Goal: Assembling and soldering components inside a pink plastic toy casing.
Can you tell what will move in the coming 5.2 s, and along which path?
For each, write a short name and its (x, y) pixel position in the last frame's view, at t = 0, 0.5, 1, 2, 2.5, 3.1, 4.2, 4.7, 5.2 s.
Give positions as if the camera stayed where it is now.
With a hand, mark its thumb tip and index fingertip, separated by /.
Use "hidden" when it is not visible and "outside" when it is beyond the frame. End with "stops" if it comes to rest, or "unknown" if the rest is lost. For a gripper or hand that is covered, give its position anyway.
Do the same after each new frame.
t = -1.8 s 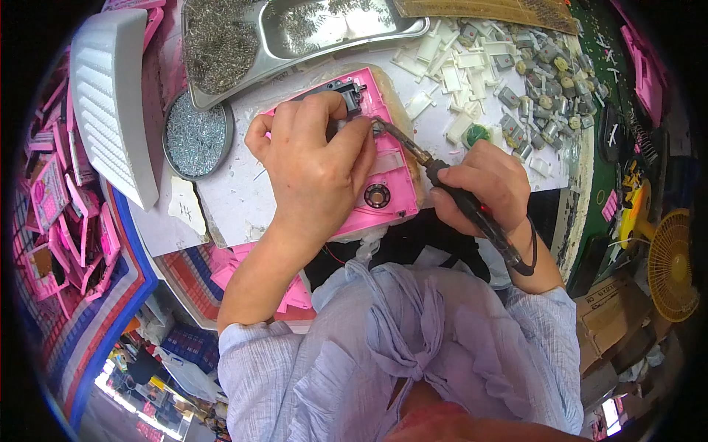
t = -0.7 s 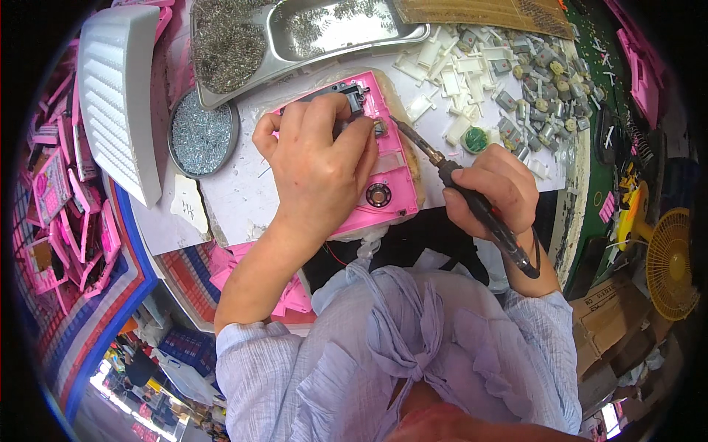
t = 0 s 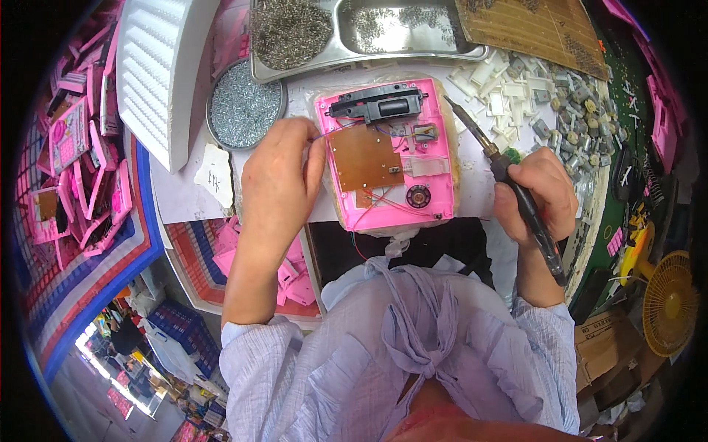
black soldering iron: (510, 180) (484, 152) (425, 104) (464, 186) (458, 183) (463, 181) (478, 186) (503, 187) (533, 174)
thin red wire: (335, 128) (374, 123) (383, 120) (374, 128) (373, 128) (370, 132) (370, 133) (370, 128) (359, 125)
left hand: (326, 142)/(317, 141) (381, 129)/(373, 123) (378, 132)/(377, 126) (375, 127)/(368, 126) (374, 128)/(368, 127) (377, 128)/(368, 126) (382, 127)/(370, 128) (376, 128)/(367, 122) (422, 161)/(421, 152)
right hand: (493, 179)/(513, 163) (449, 163)/(471, 116) (395, 128)/(399, 73) (448, 183)/(452, 167) (446, 179)/(446, 172) (447, 178)/(449, 165) (460, 182)/(468, 167) (486, 180)/(500, 166) (501, 183)/(524, 145)

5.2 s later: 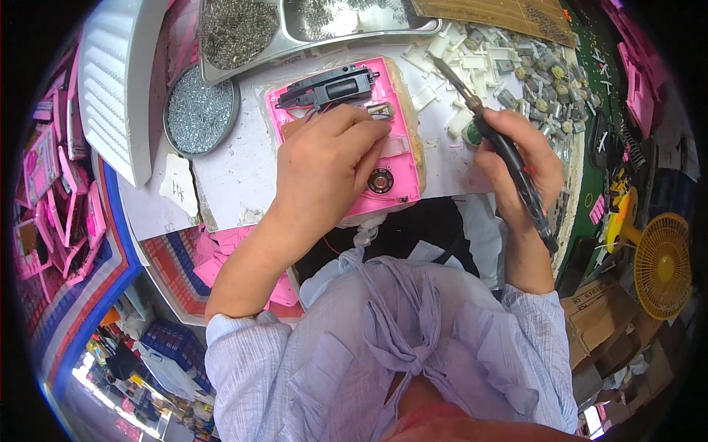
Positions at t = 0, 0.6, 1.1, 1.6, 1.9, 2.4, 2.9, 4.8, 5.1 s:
black soldering iron: (499, 144) (502, 140) (496, 151) (471, 195) (465, 193) (473, 184) (485, 195) (596, 224) (653, 252)
left hand: (379, 145)/(377, 135) (379, 140)/(384, 130) (368, 146)/(366, 139) (360, 171)/(363, 159) (358, 177)/(362, 162) (361, 175)/(367, 161) (359, 176)/(365, 162) (361, 175)/(364, 165) (357, 171)/(365, 162)
right hand: (465, 158)/(486, 114) (474, 144)/(492, 111) (469, 157)/(486, 122) (455, 199)/(458, 175) (448, 200)/(451, 176) (453, 187)/(459, 167) (469, 197)/(477, 177) (590, 211)/(597, 198) (657, 234)/(655, 237)

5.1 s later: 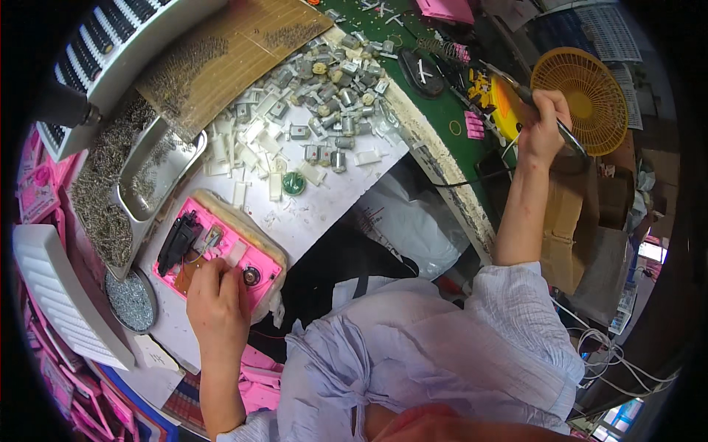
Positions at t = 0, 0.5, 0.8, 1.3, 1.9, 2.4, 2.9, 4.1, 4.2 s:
black soldering iron: (542, 110) (463, 68) stops
pink plastic back cover: hidden hidden hidden hidden hidden outside outside (207, 271) (208, 273)
left hand: (236, 280)/(234, 271) (233, 298)/(226, 279) (239, 290)/(230, 274) (214, 258)/(203, 247) (212, 251)/(205, 248) (204, 239)/(194, 233) (203, 227)/(187, 221) (218, 298)/(170, 286) (220, 299)/(173, 288)
right hand: (536, 91)/(537, 96) (452, 96)/(433, 88) (230, 226)/(234, 215) (221, 225)/(233, 208) (235, 240)/(234, 234) outside outside (241, 250)/(222, 239) (241, 250)/(222, 240)

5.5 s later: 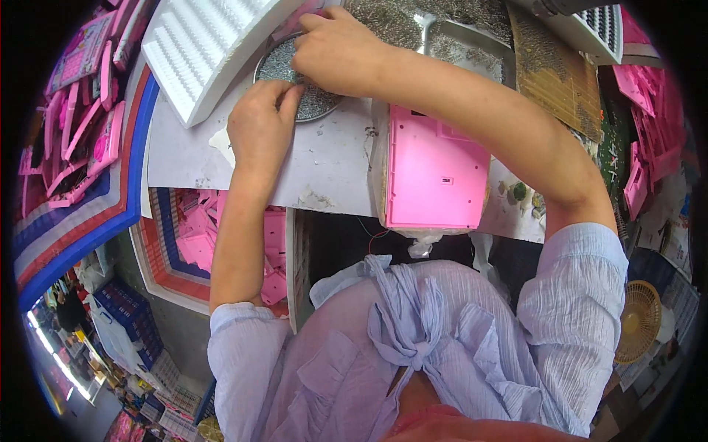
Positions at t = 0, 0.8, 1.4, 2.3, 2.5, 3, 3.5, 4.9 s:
left hand: (296, 90)/(289, 92) (331, 129)/(328, 125) (318, 153)/(314, 154) (402, 122)/(375, 126) (396, 126)/(363, 129) (411, 188)/(396, 185) (454, 199)/(458, 192) (301, 83)/(300, 79)
right hand: (310, 71)/(312, 63) (492, 124)/(492, 114) (484, 107)/(489, 101) (492, 173)/(495, 163) (479, 173)/(481, 159) (477, 175)/(476, 157) (517, 200)/(521, 188) unknown

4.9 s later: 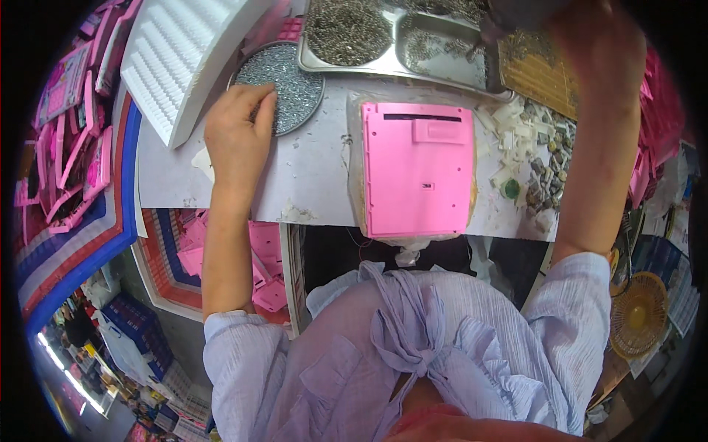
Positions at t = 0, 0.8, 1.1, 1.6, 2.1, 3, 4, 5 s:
grey electric screwdriver: hidden (616, 275) (615, 269) (611, 277) (588, 293) (558, 276) (588, 110) (509, 94)
left hand: (274, 96)/(272, 92) (421, 209)/(417, 203) (419, 208)/(420, 201) (431, 213)/(427, 209) (413, 198)/(398, 200) (423, 202)/(413, 200) (422, 205)/(413, 206) (316, 115)/(303, 99)

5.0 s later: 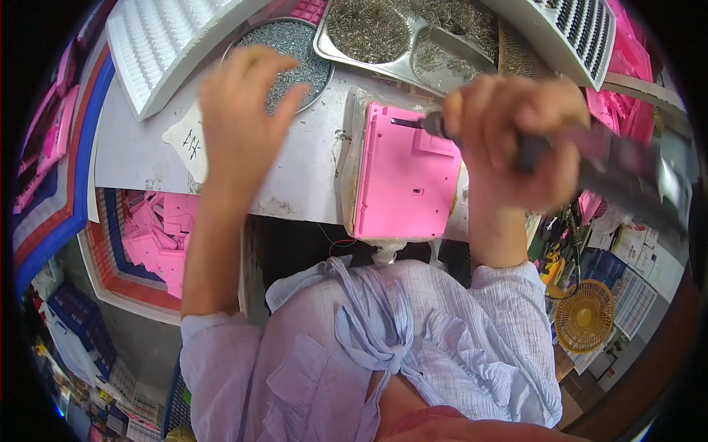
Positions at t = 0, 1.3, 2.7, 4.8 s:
grey electric screwdriver: (570, 160) (556, 168) (512, 277) (564, 254)
left hand: (316, 105)/(307, 85) (357, 166)/(348, 157) (353, 209)/(351, 201) (406, 193)/(430, 174)
right hand: (573, 175)/(516, 129) (451, 157)/(431, 122) (411, 293)/(412, 246) (514, 250)/(505, 224)

